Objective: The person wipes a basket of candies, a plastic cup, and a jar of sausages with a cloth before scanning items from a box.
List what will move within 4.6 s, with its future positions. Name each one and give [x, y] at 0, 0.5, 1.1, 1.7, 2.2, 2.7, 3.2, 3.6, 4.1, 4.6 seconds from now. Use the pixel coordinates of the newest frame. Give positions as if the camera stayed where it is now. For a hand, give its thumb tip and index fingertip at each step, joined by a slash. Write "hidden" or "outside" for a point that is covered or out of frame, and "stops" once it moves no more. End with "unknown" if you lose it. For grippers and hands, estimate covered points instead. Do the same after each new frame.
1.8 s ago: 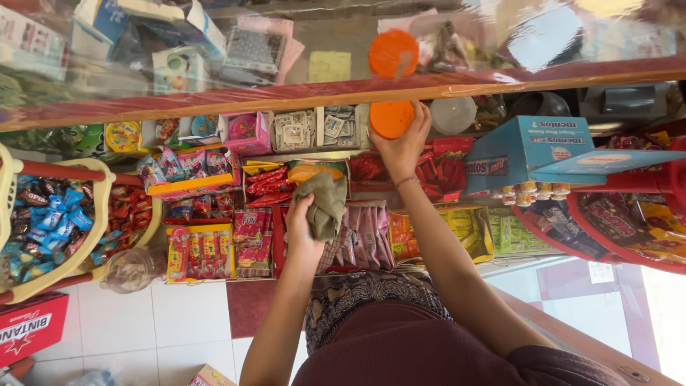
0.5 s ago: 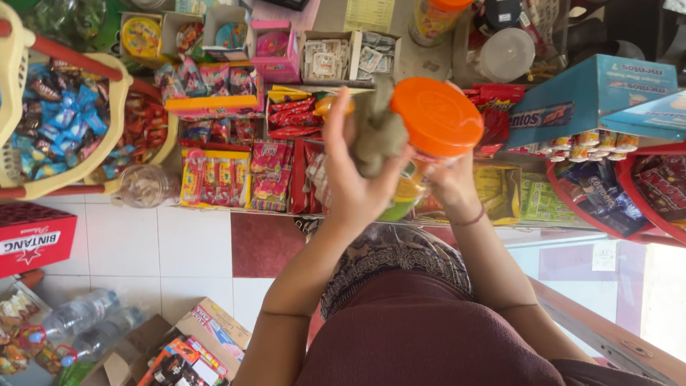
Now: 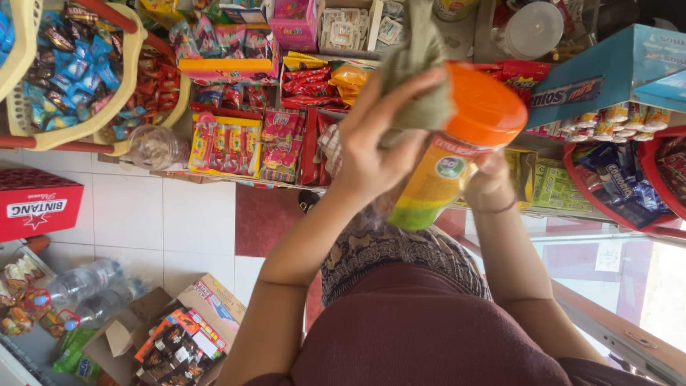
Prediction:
sausage jar with orange lid: [459, 144] [485, 125] [513, 130] [409, 126] [428, 159] [433, 132] [434, 113] [408, 157] [415, 171] [483, 110]
olive green cloth: [416, 77] [368, 113] [414, 150] [353, 126] [365, 131] [392, 131] [447, 170] [379, 103] [379, 85] [363, 171]
left hand: [435, 141]/[444, 99] [385, 148]/[387, 124] [415, 197]/[418, 152] [370, 133]/[352, 94] [374, 171]/[376, 132] [399, 161]/[381, 135] [424, 199]/[448, 190] [389, 135]/[382, 98] [391, 137]/[388, 104] [381, 219]/[366, 177]
right hand: [500, 136]/[462, 96] [536, 151]/[499, 85] [527, 145]/[505, 76] [395, 170]/[425, 100] [478, 162]/[439, 96] [430, 152]/[416, 113] [418, 160]/[430, 121] [386, 198]/[430, 118] [432, 202]/[412, 130] [491, 175]/[457, 94]

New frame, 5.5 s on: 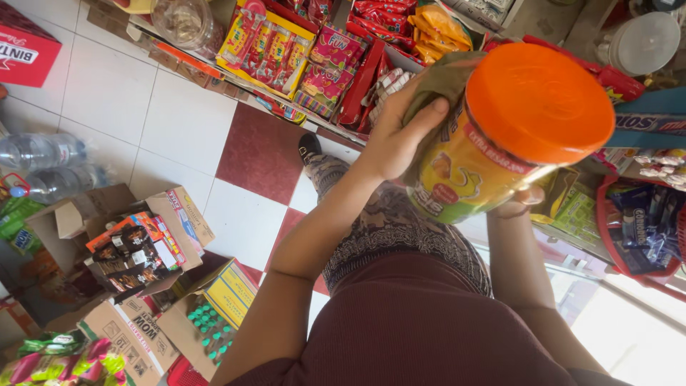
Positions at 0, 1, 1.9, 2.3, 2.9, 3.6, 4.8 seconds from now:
sausage jar with orange lid: [504, 134] [574, 122] [490, 158] [472, 166] [441, 181] [409, 279] [541, 120]
olive green cloth: [437, 96] [380, 44] [355, 72] stops
red and white checkered cloth: [390, 91] [390, 91] [544, 107] [477, 187] [365, 249] [290, 291] [492, 130]
left hand: [448, 108]/[467, 73] [397, 56]/[394, 29] [510, 132]/[533, 69] [459, 223]/[482, 170] [377, 281]/[385, 274] [269, 249]/[294, 200] [483, 176]/[477, 114]
right hand: [539, 142]/[520, 83] [620, 167]/[573, 83] [488, 186]/[516, 125] [450, 188]/[528, 138] [410, 249]/[414, 177] [371, 301]/[370, 205] [527, 178]/[533, 114]

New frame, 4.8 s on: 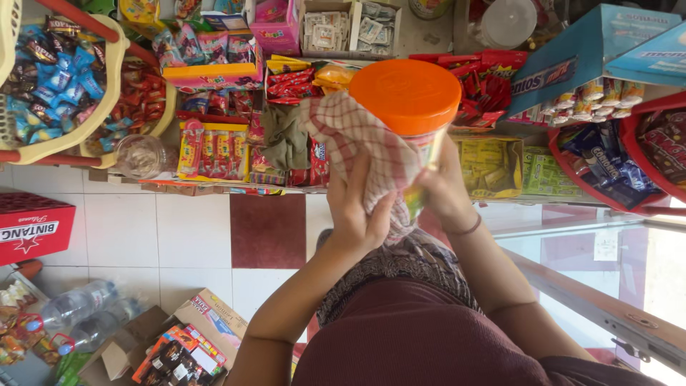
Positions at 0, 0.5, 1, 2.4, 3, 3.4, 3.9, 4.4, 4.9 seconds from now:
sausage jar with orange lid: [409, 123] [401, 106] [419, 130] [490, 118] [469, 105] [458, 98] [478, 73] [459, 10] [437, 15]
red and white checkered cloth: [364, 150] [365, 133] [364, 151] [362, 155] [431, 114] [354, 92] [365, 99] stops
left hand: [385, 185]/[353, 141] [384, 152]/[335, 106] [363, 143]/[342, 82] [370, 158]/[377, 143] [444, 189]/[446, 131] [371, 127]/[357, 107] [436, 141]/[423, 60] [441, 36]/outside [425, 42]/outside
right hand: [415, 174]/[410, 119] [428, 133]/[439, 97] [410, 107]/[390, 75] [440, 102]/[424, 63] [424, 135]/[430, 92] [466, 115]/[477, 82] [483, 88]/[503, 51] [441, 35]/outside [428, 44]/outside

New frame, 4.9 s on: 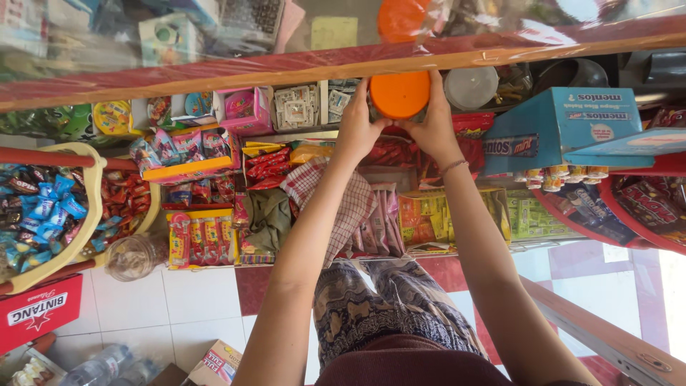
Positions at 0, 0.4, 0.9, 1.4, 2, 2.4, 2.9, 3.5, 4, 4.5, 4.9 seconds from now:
sausage jar with orange lid: [398, 96] [396, 96] [399, 92] [405, 96] [399, 92] [400, 91] [399, 92] [400, 93] [393, 95] [357, 140] [357, 140]
sausage jar with orange lid: [405, 21] [405, 21] [405, 21] [400, 31] [370, 43] [366, 44] [356, 51] [355, 48] [336, 96] [402, 147] [452, 183]
left hand: [390, 120]/[369, 74] [390, 116]/[371, 78] [376, 92]/[374, 79] [408, 81]/[400, 46] [377, 65]/[358, 46] [375, 60]/[346, 38] [376, 66]/[340, 44] [366, 63]/[331, 53] [340, 122]/[286, 81] [294, 230]/[253, 181] [293, 231]/[267, 202]
right hand: [393, 122]/[427, 64] [398, 117]/[421, 70] [400, 118]/[414, 83] [401, 119]/[412, 86] [401, 117]/[419, 77] [401, 114]/[425, 65] [399, 117]/[429, 62] [400, 115]/[427, 65] [377, 130]/[413, 67] [364, 211]/[380, 155] [419, 242]/[449, 187]

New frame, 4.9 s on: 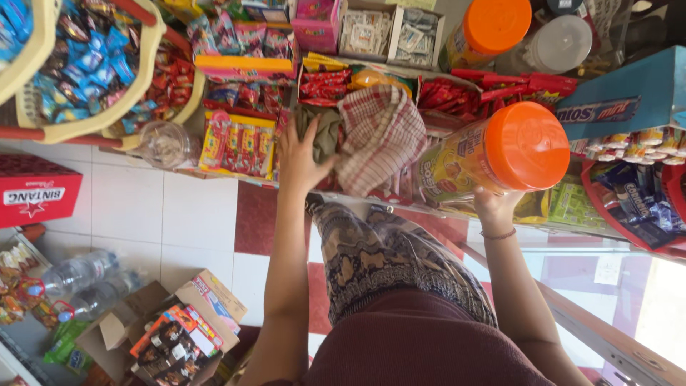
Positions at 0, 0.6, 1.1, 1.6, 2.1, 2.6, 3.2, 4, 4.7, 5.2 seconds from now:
sausage jar with orange lid: [495, 155] [429, 195] [439, 190] [472, 185] [417, 185] [404, 198] [307, 177] [300, 169] [310, 178] [262, 211]
olive green cloth: [319, 131] [394, 163] [431, 152] [394, 224] [333, 212] [281, 213] [255, 129] [245, 174] [200, 206] [217, 212]
left hand: [337, 156]/[319, 118] [392, 208]/[385, 155] [436, 196]/[441, 164] [386, 267]/[399, 243] [313, 268]/[324, 223] [281, 228]/[277, 177] [253, 130]/[287, 115] [224, 152]/[253, 129] [219, 233]/[186, 175] [210, 200]/[220, 171]
right hand: [477, 186]/[520, 139] [413, 220]/[443, 159] [407, 206]/[461, 157] [455, 229]/[474, 160] [431, 235]/[430, 140] [362, 221]/[376, 177] [322, 221]/[328, 138] [301, 197]/[310, 125] [286, 192]/[307, 162] [293, 209]/[309, 152]

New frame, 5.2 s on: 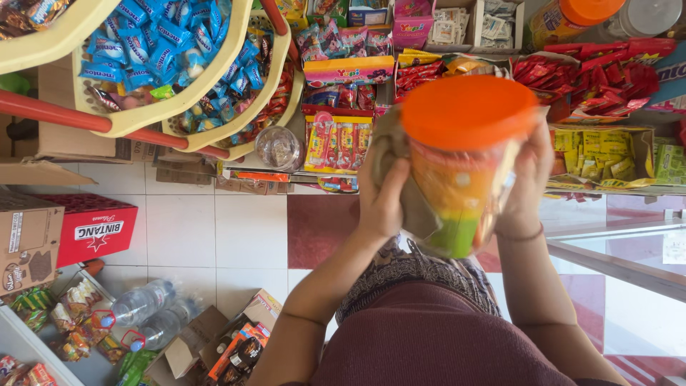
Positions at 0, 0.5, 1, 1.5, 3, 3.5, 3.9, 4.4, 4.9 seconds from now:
sausage jar with orange lid: [463, 163] [479, 139] [545, 150] [578, 182] hidden [646, 203] outside outside outside
olive green cloth: [399, 177] [431, 174] [405, 159] [418, 161] [401, 143] stops
red and white checkered cloth: [485, 85] [485, 85] [485, 85] [485, 85] outside outside outside outside outside
left hand: [404, 162]/[401, 138] [450, 189]/[431, 139] [434, 186]/[433, 167] [426, 163]/[423, 139] [624, 214]/[677, 176] outside outside [675, 153]/outside outside
right hand: [520, 146]/[497, 106] [481, 181]/[465, 120] [487, 182]/[481, 127] [527, 215]/[565, 188] [534, 201]/[614, 174] [596, 206]/outside outside outside outside

